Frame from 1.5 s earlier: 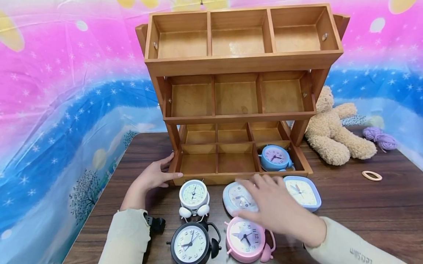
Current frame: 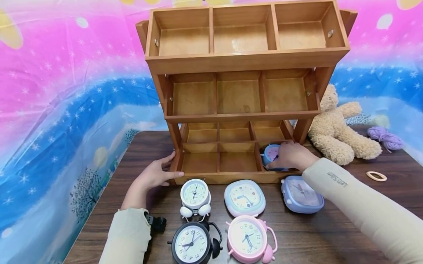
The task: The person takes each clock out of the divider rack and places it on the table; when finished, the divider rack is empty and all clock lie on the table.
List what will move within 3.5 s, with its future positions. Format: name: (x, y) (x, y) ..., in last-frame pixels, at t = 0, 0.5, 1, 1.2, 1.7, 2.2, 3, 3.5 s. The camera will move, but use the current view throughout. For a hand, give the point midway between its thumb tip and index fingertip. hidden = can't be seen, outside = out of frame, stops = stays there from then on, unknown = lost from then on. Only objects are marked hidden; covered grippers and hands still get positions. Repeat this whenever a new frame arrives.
blue twin-bell alarm clock: (276, 156) (276, 156) (276, 153) (276, 148) (282, 151) (293, 184) (301, 227) hidden
right hand: (269, 158) (269, 156) (269, 153) (268, 149) (274, 150) (279, 181) (289, 223) unknown

